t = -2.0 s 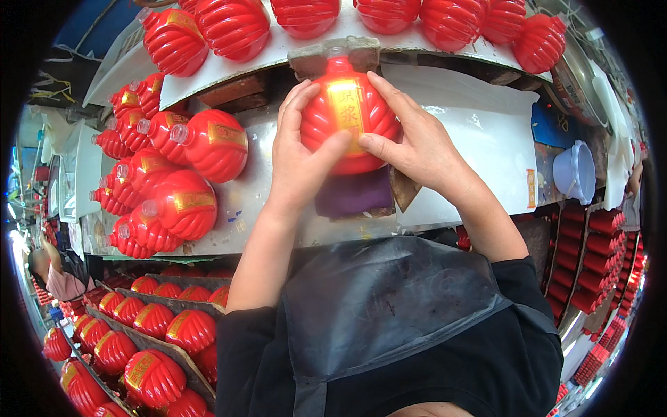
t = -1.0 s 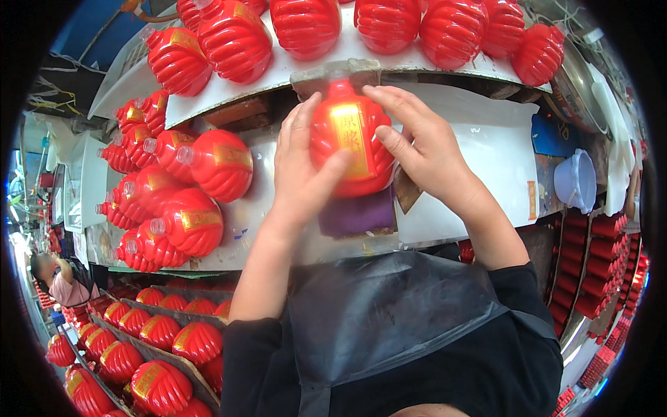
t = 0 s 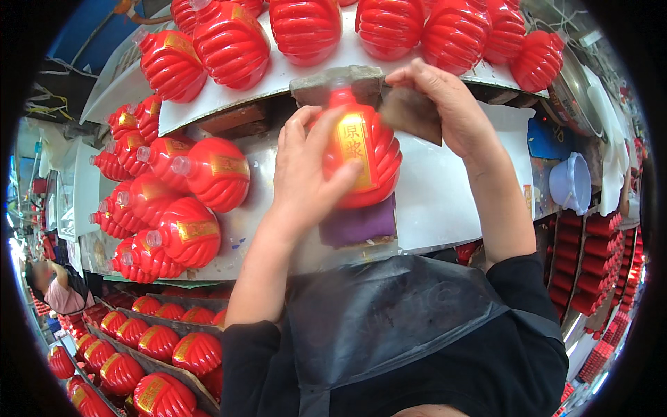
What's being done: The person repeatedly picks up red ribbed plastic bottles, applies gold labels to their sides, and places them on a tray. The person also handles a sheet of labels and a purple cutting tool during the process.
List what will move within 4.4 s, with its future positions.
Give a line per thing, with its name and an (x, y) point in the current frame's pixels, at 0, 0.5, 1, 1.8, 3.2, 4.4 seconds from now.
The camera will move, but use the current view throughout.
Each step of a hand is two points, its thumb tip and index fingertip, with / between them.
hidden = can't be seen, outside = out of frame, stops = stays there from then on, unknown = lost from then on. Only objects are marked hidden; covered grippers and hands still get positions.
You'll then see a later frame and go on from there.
red ribbed bottle: (355, 152) (353, 146) (351, 149) (351, 156) (359, 174) (346, 163)
flat brown scraper: (412, 115) (361, 194) (374, 206) (335, 89) (347, 127) (381, 162)
left hand: (356, 165)/(339, 109) (332, 148)/(312, 109) (330, 147)/(309, 109) (314, 148)/(308, 111) (362, 165)/(345, 101) (325, 101)/(328, 90)
right hand: (399, 78)/(385, 85) (375, 208)/(365, 212) (384, 222)/(374, 221) (345, 95)/(334, 78) (357, 132)/(347, 101) (381, 162)/(380, 141)

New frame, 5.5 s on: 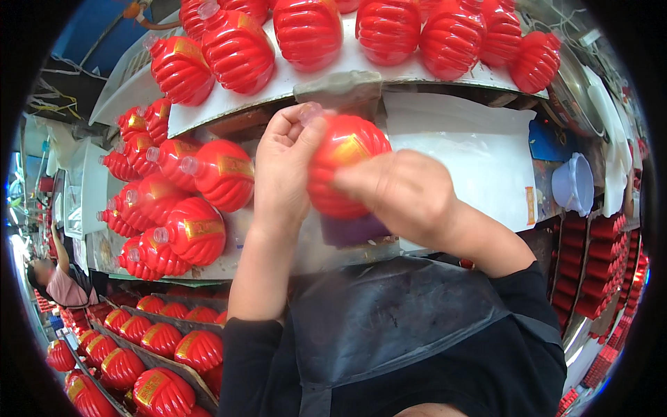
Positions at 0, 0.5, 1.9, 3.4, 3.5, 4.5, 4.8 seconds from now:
red ribbed bottle: (347, 165) (371, 172) (468, 29) (498, 44) stops
red ribbed bottle: hidden hidden (510, 332) (500, 332) (499, 332) (499, 312) (516, 277)
flat brown scraper: hidden (431, 147) (501, 334) (487, 343) (484, 341) (502, 314) (507, 305)
left hand: (318, 119)/(318, 109) (366, 142)/(362, 117) outside (510, 53)/(506, 34) (511, 54)/(507, 35) (514, 65)/(511, 48) (499, 69)/(497, 55)
right hand: (363, 186)/(352, 169) (441, 140)/(436, 122) (517, 337)/(519, 341) (501, 341)/(503, 350) (498, 340)/(499, 349) (505, 314)/(505, 316) (525, 291)/(523, 291)

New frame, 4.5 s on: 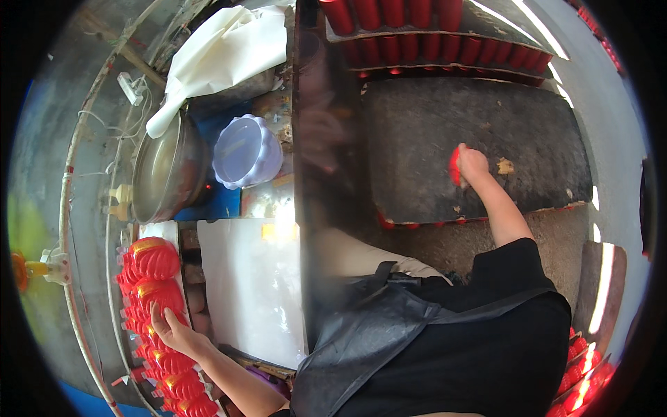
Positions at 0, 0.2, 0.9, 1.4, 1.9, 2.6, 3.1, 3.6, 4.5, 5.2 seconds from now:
red ribbed bottle: (459, 166) (393, 187) (149, 150) (170, 155) (166, 153) (167, 292) (241, 387) (245, 383) (241, 385) (237, 390)
flat brown scraper: (447, 190) (430, 195) (175, 127) (190, 142) (185, 139) (160, 270) (253, 376) (248, 378) (237, 384) (244, 385)
gold label strip: (279, 230) (279, 230) (279, 230) (279, 230) (279, 230) (279, 230) (279, 230) (285, 223) (219, 384) (236, 393)
left hand: (162, 309)/(154, 302) (170, 318)/(164, 310) (244, 366)/(238, 361) (253, 377)/(248, 372) (264, 391)/(257, 387) (265, 389)/(232, 388) (242, 390)/(228, 388) (242, 395)/(230, 393) (248, 393)/(233, 390) (233, 391)/(218, 390)
right hand: (462, 157)/(464, 154) (413, 169)/(416, 167) (153, 123)/(158, 129) (172, 153)/(174, 131) (167, 140)/(176, 135) (141, 273)/(148, 266) (222, 381)/(221, 371) (320, 229)/(300, 230) (220, 386)/(221, 381) (259, 399)/(243, 398)

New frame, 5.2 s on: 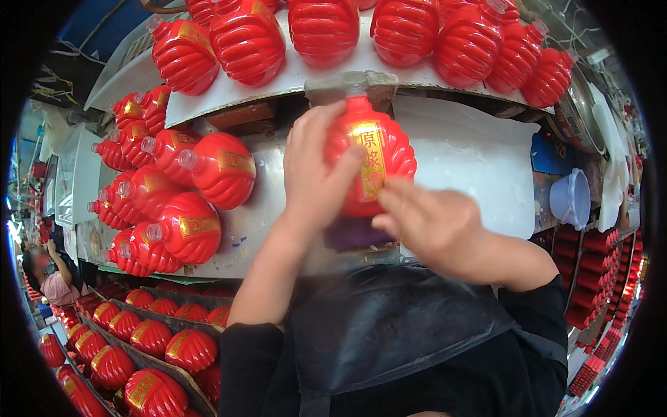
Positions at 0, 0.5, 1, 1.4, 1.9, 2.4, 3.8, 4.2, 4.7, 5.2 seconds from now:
flat brown scraper: (437, 207) (417, 203) (427, 223) (420, 223) (421, 225) (429, 220) (427, 220) (422, 223) (419, 225) (419, 206)
left hand: (365, 150)/(339, 104) (375, 172)/(352, 111) (363, 196)/(325, 127) (360, 176)/(325, 126) (353, 177)/(325, 128) (337, 176)/(323, 131) (336, 177)/(326, 133) (361, 186)/(326, 132) (364, 185)/(327, 133) (369, 174)/(356, 118)
right hand: (383, 220)/(385, 191) (383, 150)/(377, 112) (391, 187)/(399, 116) (387, 178)/(398, 118) (388, 178)/(396, 118) (400, 168)/(396, 115) (397, 167)/(396, 115) (390, 178)/(394, 120) (386, 183)/(394, 122) (386, 164)/(376, 119)

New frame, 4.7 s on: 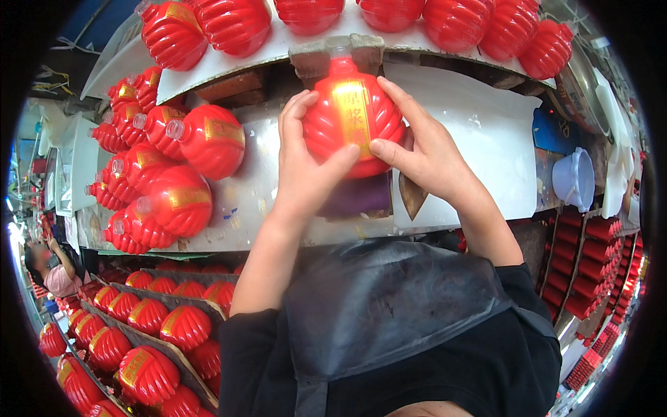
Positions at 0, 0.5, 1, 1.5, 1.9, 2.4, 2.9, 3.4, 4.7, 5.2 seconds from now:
red ribbed bottle: (352, 122) (354, 121) (355, 123) (360, 125) (356, 121) (352, 122) (353, 125) (349, 126) (361, 145) (351, 137)
flat brown scraper: (412, 191) (410, 169) (412, 172) (358, 70) (357, 189) (370, 156) (361, 66) (340, 114) (368, 101) (370, 115)
gold label strip: (353, 119) (356, 121) (357, 124) (356, 124) (356, 121) (354, 119) (357, 123) (358, 124) (364, 157) (354, 145)
left hand: (352, 149)/(313, 98) (356, 137)/(342, 81) (357, 140)/(341, 82) (356, 142)/(328, 75) (331, 119)/(317, 83) (319, 113)/(317, 83) (294, 104)/(309, 79) (297, 82)/(322, 73) (372, 143)/(337, 66) (343, 86)/(333, 59)
right hand: (375, 145)/(383, 86) (374, 126)/(362, 80) (381, 119)/(369, 76) (364, 70)/(350, 48) (384, 189)/(373, 191) (388, 178)/(379, 166) (363, 69)/(348, 46) (362, 127)/(350, 122) (375, 98)/(359, 67) (390, 132)/(387, 119)

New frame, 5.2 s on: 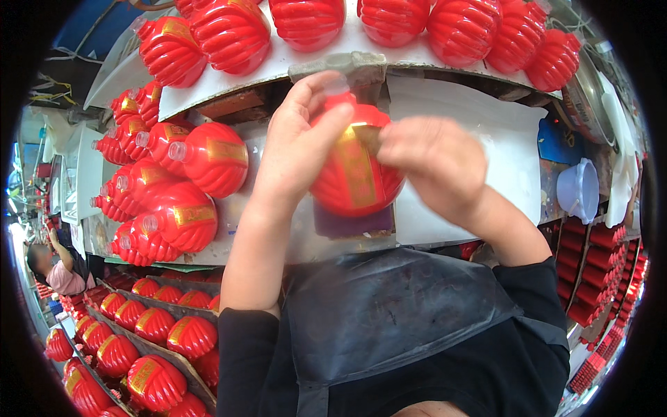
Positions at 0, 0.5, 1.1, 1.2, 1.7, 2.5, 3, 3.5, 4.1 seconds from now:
red ribbed bottle: (353, 158) (356, 164) (348, 157) (339, 151) (331, 150) (353, 161) (354, 162) (263, 191) (248, 209)
flat brown scraper: (371, 141) (394, 102) (376, 143) (359, 174) (380, 135) (396, 156) (399, 149) (440, 162) hidden
gold label strip: (356, 167) (357, 176) (350, 164) (337, 143) (332, 142) (366, 137) (367, 155) (282, 184) (262, 203)
left hand: (344, 107)/(335, 77) (340, 106)/(338, 82) (318, 94)/(324, 78) (295, 91)/(301, 79) (267, 105)/(275, 99) (329, 135)/(310, 114) (340, 138)/(324, 118) (240, 186)/(221, 177) (230, 230)/(204, 221)
right hand: (392, 157)/(388, 146) (389, 103)/(384, 72) (385, 147)/(378, 135) (377, 193)/(370, 189) (383, 152)/(378, 137) (401, 138)/(395, 111) (406, 146)/(402, 122) (448, 156)/(441, 140) (415, 242)/(424, 225)

